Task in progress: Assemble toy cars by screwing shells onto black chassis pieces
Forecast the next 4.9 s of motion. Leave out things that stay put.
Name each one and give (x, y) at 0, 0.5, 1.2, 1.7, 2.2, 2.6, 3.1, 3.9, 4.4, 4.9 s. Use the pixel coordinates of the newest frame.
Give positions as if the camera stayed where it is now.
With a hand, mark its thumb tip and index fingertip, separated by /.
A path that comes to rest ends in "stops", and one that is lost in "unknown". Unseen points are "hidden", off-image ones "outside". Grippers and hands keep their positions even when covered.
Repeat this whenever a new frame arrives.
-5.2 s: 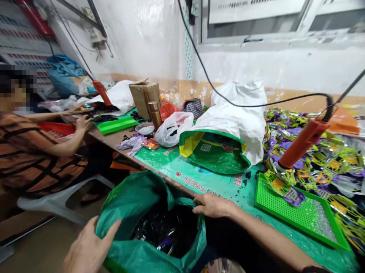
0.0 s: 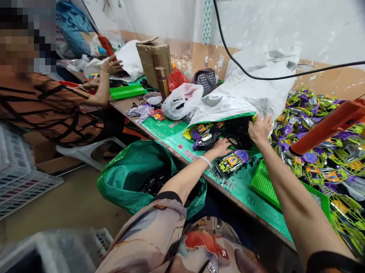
black and purple toy car: (204, 139) (203, 137) (198, 155) (201, 159) (159, 166) hidden hidden hidden hidden hidden
black and purple toy car: (232, 162) (229, 159) (241, 154) (235, 154) hidden hidden hidden hidden hidden hidden
black and purple toy car: hidden hidden hidden (210, 132) (210, 132) (210, 132) (210, 130) (194, 157) (191, 160) (161, 164)
black and purple toy car: hidden hidden hidden hidden hidden hidden (230, 143) (228, 142) (228, 143) (201, 155)
left hand: (232, 151)/(232, 147) (213, 145)/(210, 137) (191, 149)/(201, 149) (195, 154)/(206, 154) (157, 177)/(151, 159) (179, 164)/(175, 152) (209, 137)/(202, 125) (184, 149)/(201, 149) (182, 151)/(198, 153) (154, 157)/(164, 156)
right hand: (251, 122)/(258, 116) (217, 160)/(229, 151) (254, 152)/(242, 146) (250, 152)/(232, 147) unknown

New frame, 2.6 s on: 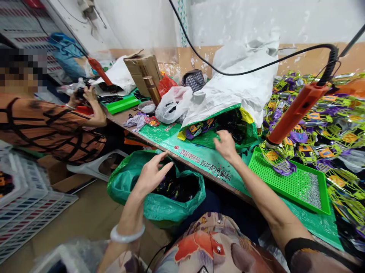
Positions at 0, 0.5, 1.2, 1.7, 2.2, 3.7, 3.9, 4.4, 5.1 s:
black and purple toy car: (200, 128) (201, 127) (186, 153) (183, 157) (156, 164) hidden hidden hidden hidden
black and purple toy car: hidden (222, 136) (221, 136) (221, 136) (194, 151) hidden hidden hidden hidden
black and purple toy car: hidden hidden (204, 121) (204, 121) (204, 121) (204, 121) (206, 117) (200, 123) (195, 127)
left hand: (172, 162)/(169, 152) (202, 134)/(194, 123) (176, 147)/(193, 146) (175, 150)/(190, 150) (149, 159)/(159, 156) (204, 137)/(201, 128) (211, 125)/(204, 111) (204, 128)/(195, 118) (197, 135)/(190, 123)
right hand: (214, 140)/(213, 136) (226, 147)/(223, 145) (224, 143)/(234, 135) (222, 142)/(234, 133) (203, 152)/(207, 142) (229, 138)/(230, 133) (227, 142)/(224, 139) (223, 130)/(226, 134) (234, 129)/(234, 129)

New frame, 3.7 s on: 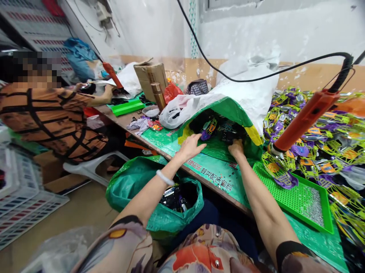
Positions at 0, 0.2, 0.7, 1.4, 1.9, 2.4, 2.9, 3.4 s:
black and purple toy car: (209, 128) (210, 125) (203, 131) (199, 134) (186, 156) (191, 163) (189, 167) (161, 171)
black and purple toy car: hidden hidden hidden (238, 136) (235, 146) (229, 148) (222, 150) (203, 162)
left hand: (207, 145)/(204, 135) (214, 133)/(208, 119) (207, 136)/(198, 125) (201, 142)/(194, 130) (174, 148)/(192, 148) (180, 156)/(197, 155) (179, 160)/(194, 158) (160, 167)/(158, 162)
right hand: (231, 147)/(232, 142) (229, 151)/(227, 148) (225, 138)/(228, 142) (236, 138)/(237, 139) (233, 150)/(233, 147) (227, 157)/(233, 146) (222, 160)/(232, 141) (203, 169)/(219, 148)

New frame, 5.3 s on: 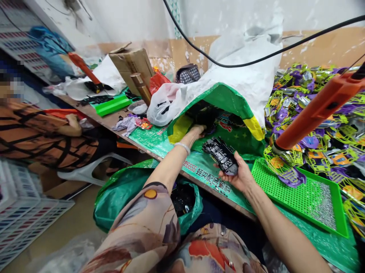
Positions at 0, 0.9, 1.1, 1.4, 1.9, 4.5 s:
black and purple toy car: (221, 155) (205, 176) (202, 179) (201, 180) (200, 180) hidden
black and purple toy car: (204, 121) (188, 167) (185, 170) (182, 173) (183, 178) hidden
left hand: (207, 126)/(207, 127) (193, 176)/(184, 161) (190, 180)/(181, 163) (189, 183)/(178, 166) (189, 187)/(179, 170) (103, 190)/(90, 188)
right hand: (234, 152)/(219, 158) (221, 170)/(216, 166) (218, 172)/(213, 169) (216, 174)/(211, 169) (217, 176)/(212, 160) (187, 205)/(181, 199)

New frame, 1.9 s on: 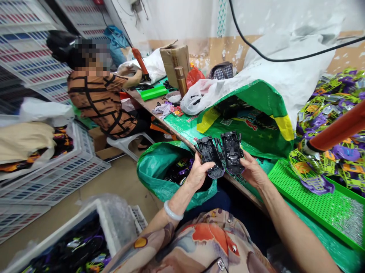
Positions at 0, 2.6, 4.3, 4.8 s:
black and purple toy car: hidden hidden (253, 124) (240, 147)
left hand: (215, 164)/(207, 150) (147, 152)/(139, 149) unknown
right hand: (240, 160)/(236, 148) (207, 180)/(201, 175) (250, 132)/(252, 126) (236, 162)/(238, 150)

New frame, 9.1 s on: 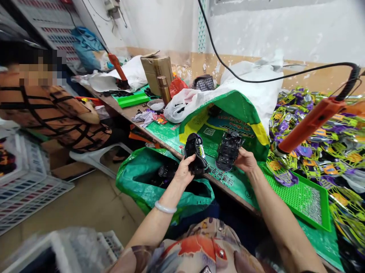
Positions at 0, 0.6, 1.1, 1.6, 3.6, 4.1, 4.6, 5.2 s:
white sack with green lining: (234, 106) (234, 106) (234, 106) (234, 106) (243, 116) (218, 132) (249, 116) (244, 115)
black and purple toy car: (196, 154) (203, 159) (197, 163) (165, 159) hidden hidden hidden hidden
black and purple toy car: (229, 150) (222, 157) (217, 162) (187, 162) hidden hidden hidden hidden
black and purple toy car: hidden hidden hidden hidden hidden hidden (211, 128) (218, 147)
left hand: (196, 154)/(196, 152) (186, 153)/(200, 150) (187, 156)/(197, 156) (163, 163)/(159, 148) (218, 158)/(217, 151) (221, 157)/(218, 150) (219, 155)/(216, 148) (211, 143)/(213, 140)
right hand: (237, 151)/(231, 145) (228, 153)/(222, 149) (224, 157)/(218, 154) (190, 165)/(189, 157) (232, 107)/(244, 88) unknown

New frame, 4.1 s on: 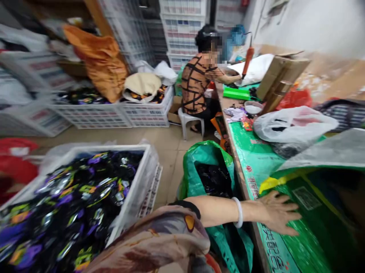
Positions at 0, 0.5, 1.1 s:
white sack with green lining: (322, 197) outside outside
black and purple toy car: hidden (312, 182) (311, 224)
left hand: (301, 238)/(300, 218) (299, 230)/(298, 214) (308, 212)/(308, 203)

